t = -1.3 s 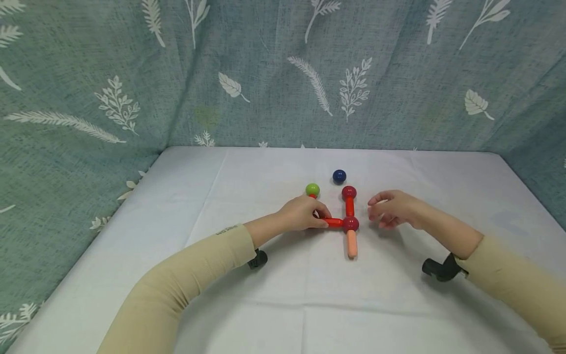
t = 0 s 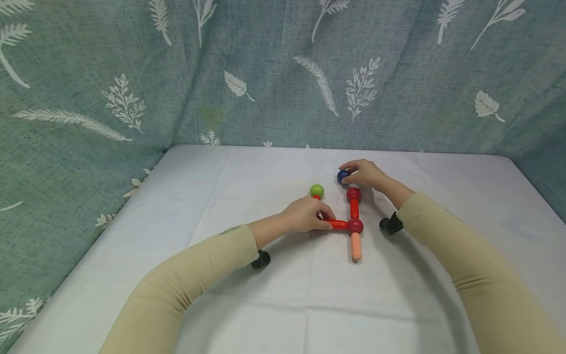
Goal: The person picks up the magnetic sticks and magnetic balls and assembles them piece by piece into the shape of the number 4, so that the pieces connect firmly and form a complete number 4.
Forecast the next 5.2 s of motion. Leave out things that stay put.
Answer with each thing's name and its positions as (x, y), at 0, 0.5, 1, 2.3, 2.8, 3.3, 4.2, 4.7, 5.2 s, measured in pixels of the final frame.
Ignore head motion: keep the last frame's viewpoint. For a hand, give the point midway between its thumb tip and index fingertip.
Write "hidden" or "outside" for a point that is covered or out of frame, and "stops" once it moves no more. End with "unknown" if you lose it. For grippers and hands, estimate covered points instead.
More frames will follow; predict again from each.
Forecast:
dark blue magnetic ball: (344, 177) (352, 175) (367, 202) (364, 269) (361, 268) stops
left hand: (321, 226) (322, 225) (322, 225) (322, 225) (322, 225) (322, 223) (281, 181) (309, 215) (316, 223)
right hand: (331, 175) (339, 174) (353, 203) (348, 270) (346, 269) (351, 259) (384, 188) (351, 269) (347, 269)

